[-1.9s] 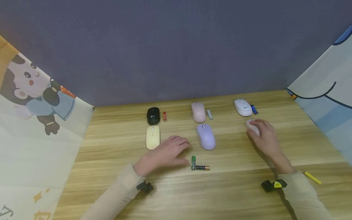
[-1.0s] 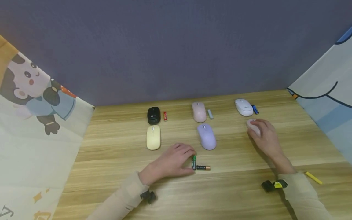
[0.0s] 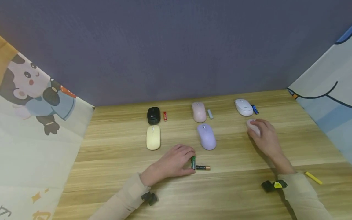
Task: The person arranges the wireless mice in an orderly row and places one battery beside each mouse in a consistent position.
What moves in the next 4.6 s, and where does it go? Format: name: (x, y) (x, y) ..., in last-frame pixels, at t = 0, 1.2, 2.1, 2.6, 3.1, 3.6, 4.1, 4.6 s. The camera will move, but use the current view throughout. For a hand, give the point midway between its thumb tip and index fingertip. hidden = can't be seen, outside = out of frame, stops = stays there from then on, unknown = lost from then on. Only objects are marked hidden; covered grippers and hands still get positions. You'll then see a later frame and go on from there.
green and black battery: (194, 163) (178, 148) (166, 138) stops
left hand: (197, 165) (181, 150) (170, 140) stops

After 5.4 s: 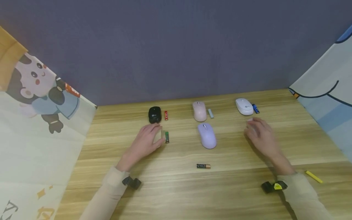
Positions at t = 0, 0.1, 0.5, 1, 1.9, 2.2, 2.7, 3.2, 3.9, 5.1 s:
black and copper battery: (203, 166) (203, 166) (203, 166) (203, 166) (203, 166) (203, 166) (203, 166) (203, 165) (205, 157) (217, 135)
right hand: (251, 126) (249, 127) (241, 130) (223, 140) (201, 163) (200, 167) (199, 168) (200, 169) (202, 159) (217, 136)

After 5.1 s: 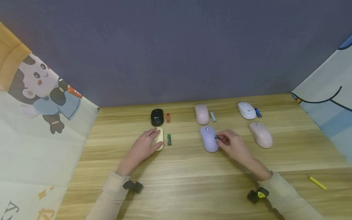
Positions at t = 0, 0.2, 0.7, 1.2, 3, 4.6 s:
right hand: (219, 140) (221, 138) (223, 137) (223, 136) (223, 135) (265, 138)

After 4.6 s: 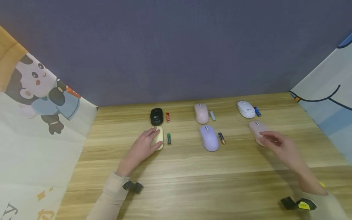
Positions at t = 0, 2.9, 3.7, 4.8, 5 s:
yellow battery: (321, 184) (299, 158) (281, 142) hidden hidden
right hand: (265, 137) (301, 155) (284, 136) (275, 129) (274, 130)

